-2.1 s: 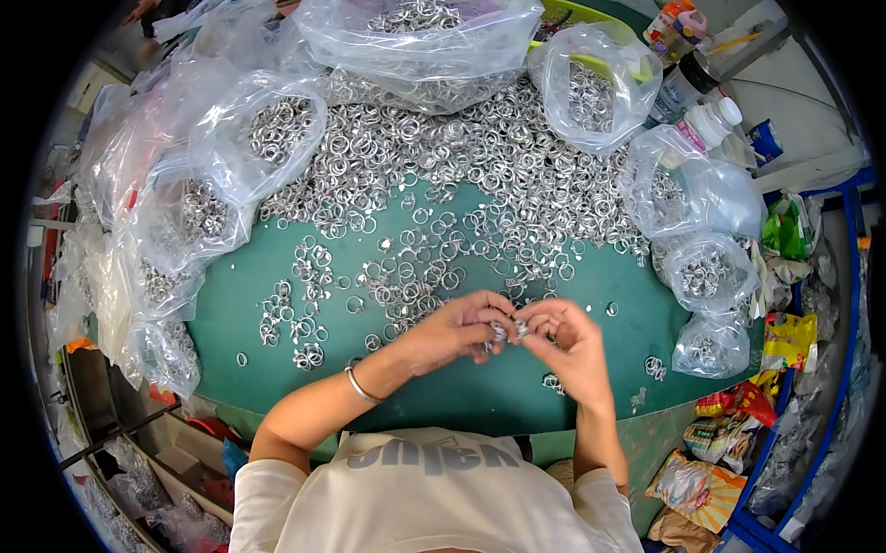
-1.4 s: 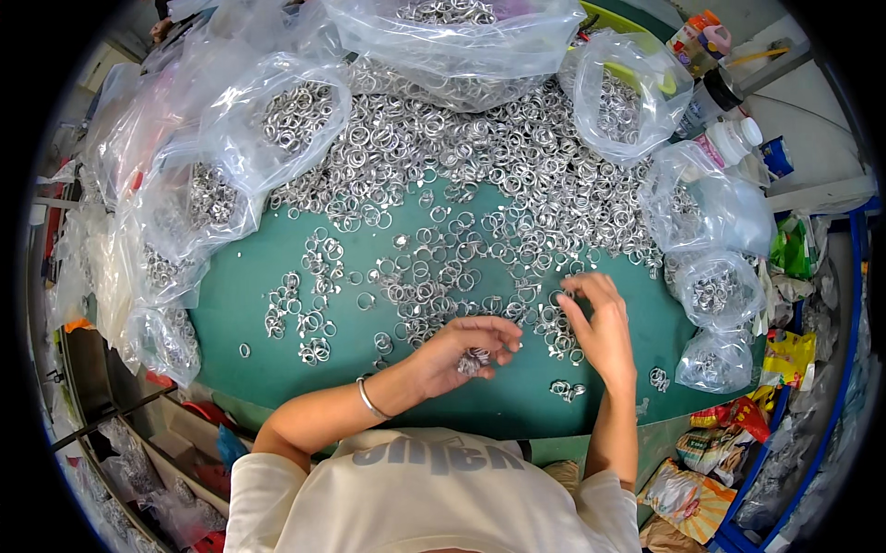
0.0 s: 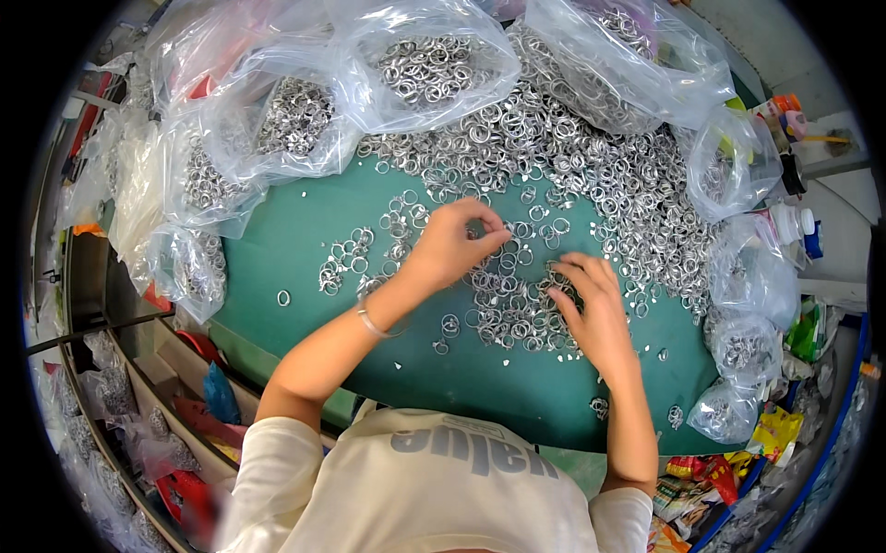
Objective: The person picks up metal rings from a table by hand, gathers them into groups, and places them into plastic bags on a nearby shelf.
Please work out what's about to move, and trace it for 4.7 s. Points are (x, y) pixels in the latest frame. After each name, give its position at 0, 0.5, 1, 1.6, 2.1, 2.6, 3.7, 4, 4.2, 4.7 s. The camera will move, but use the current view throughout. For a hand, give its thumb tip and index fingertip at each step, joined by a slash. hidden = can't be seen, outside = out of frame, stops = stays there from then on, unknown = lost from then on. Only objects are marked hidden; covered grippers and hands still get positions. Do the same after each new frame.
handful of silver metal rings: hidden (429, 311) hidden hidden (444, 338) (466, 346) (438, 353) (442, 379) (438, 369) (431, 347)
small tangle of silver rings: hidden hidden hidden (536, 334) (524, 335) (506, 340) (505, 351) (504, 360) (502, 372) (518, 365)
left hand: (498, 235)/(496, 225) (437, 273)/(446, 293) (473, 317)/(480, 326) (473, 333)/(480, 334) (475, 345)/(485, 323) (489, 346)/(495, 330) (481, 360)/(486, 346) (483, 373)/(489, 365) (483, 381)/(487, 375) (460, 338)/(459, 331)
right hand: (556, 293)/(560, 267) (542, 324)/(548, 308) (500, 332)/(492, 293) (533, 339)/(542, 323) (532, 340)/(529, 337) (517, 343)/(507, 335) (511, 361)/(511, 341) (517, 361)/(510, 342) (516, 367)/(508, 347) (521, 365)/(515, 351)

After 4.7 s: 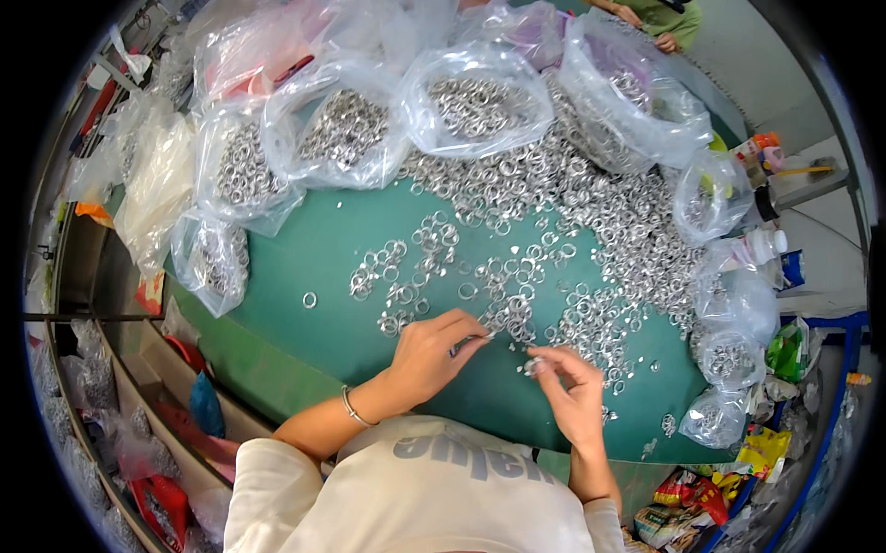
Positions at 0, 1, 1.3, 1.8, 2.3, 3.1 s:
handful of silver metal rings: (455, 350) hidden hidden hidden hidden (426, 294)
left hand: (482, 342)/(482, 335) (467, 320)/(465, 311) (465, 318)/(465, 308) (455, 337)/(458, 326) (428, 271)/(431, 253) (455, 299)/(455, 278)
right hand: (536, 367)/(531, 354) (745, 97)/(764, 88) (692, 118)/(696, 102) (488, 299)/(483, 258) (472, 278)/(468, 254) (470, 300)/(481, 284)

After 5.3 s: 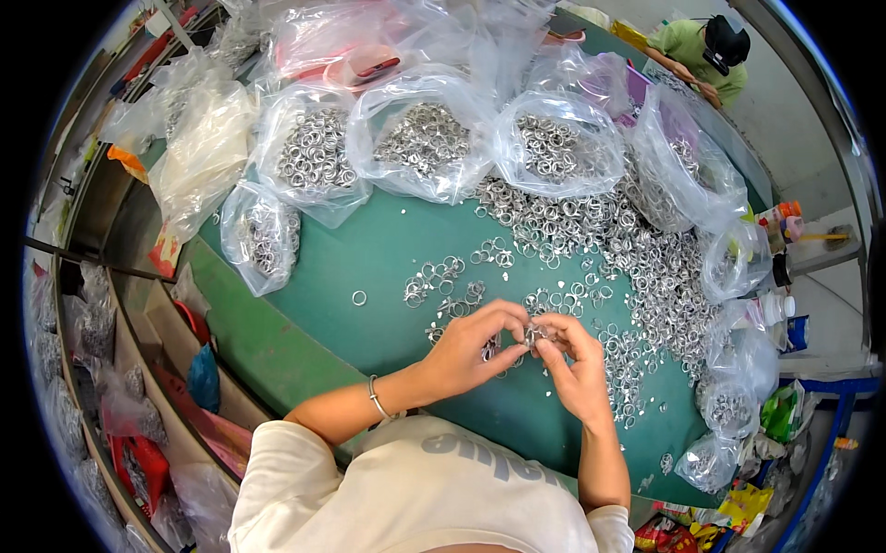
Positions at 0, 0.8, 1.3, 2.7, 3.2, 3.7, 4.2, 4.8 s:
handful of silver metal rings: (490, 347) (502, 360) (495, 352) (495, 365) (494, 365) (490, 363) (488, 365) hidden
small tangle of silver rings: (533, 336) (543, 342) (543, 354) (544, 358) (544, 363) (538, 355) (531, 361) (531, 359)
left hand: (517, 352)/(518, 335) (525, 356)/(524, 346) (527, 360)/(526, 350) (526, 368)/(524, 359) (527, 374)/(526, 366) (525, 366)/(534, 340) (522, 375)/(530, 353) (513, 367)/(522, 355)
right hand: (534, 342)/(535, 320) (543, 353)/(539, 330) (538, 367)/(543, 343) (536, 372)/(552, 348) (533, 377)/(555, 359) (537, 370)/(543, 344) (531, 371)/(533, 351) (535, 369)/(534, 350)

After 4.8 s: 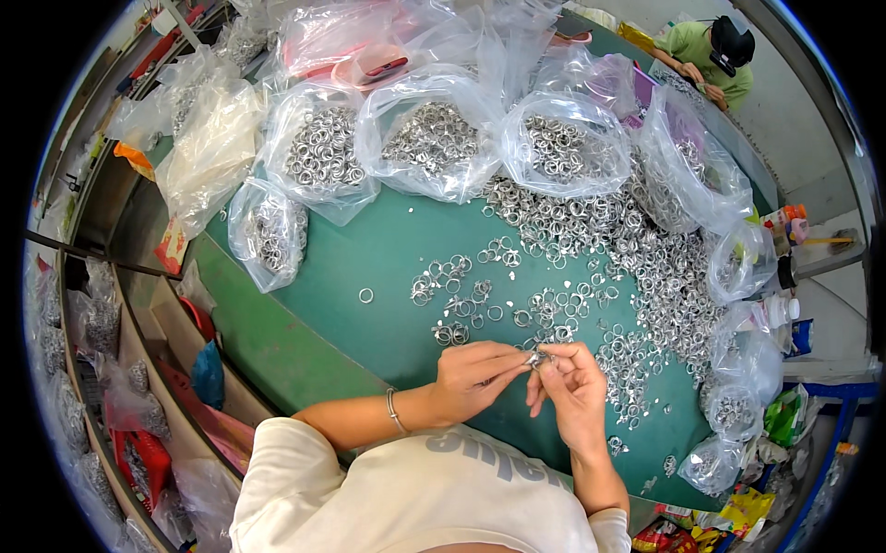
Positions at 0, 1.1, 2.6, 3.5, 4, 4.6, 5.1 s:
handful of silver metal rings: hidden (490, 363) hidden (496, 372) (487, 382) (481, 386) (475, 389)
small tangle of silver rings: (537, 358) (531, 370) (533, 377) (534, 385) (533, 382) (524, 394) (529, 397)
left hand: (519, 366)/(528, 354) (524, 382)/(529, 359) (525, 377)/(536, 369) (521, 388)/(531, 379) (520, 385)/(533, 368) (521, 400)/(530, 381) (515, 388)/(524, 382)
right hand: (540, 368)/(540, 349) (537, 374)/(539, 359) (532, 386)/(536, 365) (536, 390)/(540, 382) (539, 380)/(541, 367) (520, 398)/(527, 377) (514, 407)/(532, 402)

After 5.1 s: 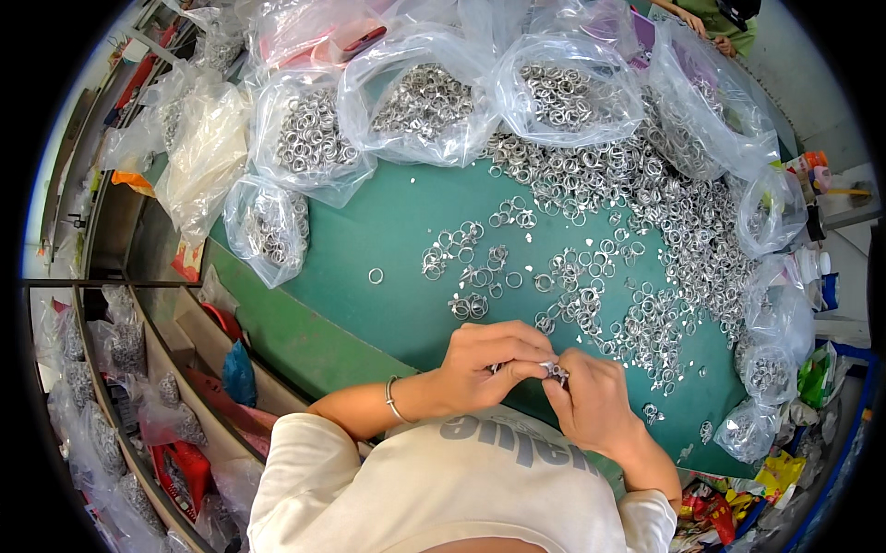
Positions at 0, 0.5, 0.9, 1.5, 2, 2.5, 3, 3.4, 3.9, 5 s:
handful of silver metal rings: (496, 368) hidden hidden hidden hidden hidden (492, 338) (508, 348) (499, 348) hidden
small tangle of silver rings: (555, 372) (557, 355) (553, 343) (561, 337) (559, 348) (570, 341) (566, 337) hidden hidden hidden
left hand: (539, 363)/(548, 357) (542, 349)/(558, 342) (540, 331)/(551, 343) (547, 328)/(559, 321) (542, 338)/(555, 332) (508, 299)/(519, 291) (498, 303)/(530, 312) (514, 311)/(548, 318) (516, 319)/(533, 329) (478, 290)/(481, 266)
right hand: (539, 383)/(559, 377) (543, 369)/(552, 356) (544, 350)/(553, 338) (554, 345)/(565, 344) (558, 350)/(548, 369) (567, 346)/(556, 327) (566, 335)/(556, 317) (547, 351)/(550, 331) (576, 351)/(572, 346) (535, 279)/(531, 266)

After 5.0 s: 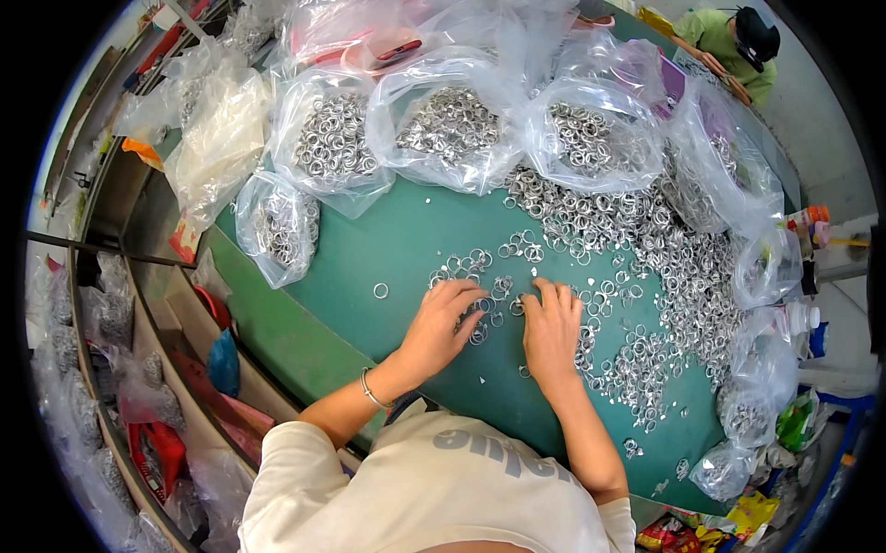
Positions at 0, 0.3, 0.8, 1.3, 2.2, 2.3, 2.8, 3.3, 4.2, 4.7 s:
silver metal ring: hidden hidden (519, 331) (534, 347) (546, 354) (544, 353) (530, 368) (505, 405) (519, 447) (536, 413)
left hand: (478, 316)/(484, 293) (493, 327)/(499, 303) (511, 336)/(518, 323) (527, 351)/(531, 337) (538, 360)/(537, 347) (535, 361)/(534, 347) (444, 506)/(478, 510) outside (503, 456)/(519, 432) (524, 421)/(529, 406)
right hand: (533, 310)/(531, 298) (539, 315)/(536, 304) (520, 341)/(523, 334) (537, 355)/(538, 350) (550, 358)/(549, 353) (549, 359)/(547, 354) (538, 376)/(537, 369) (509, 416)/(508, 408) (530, 442)/(527, 437) (541, 416)/(539, 407)

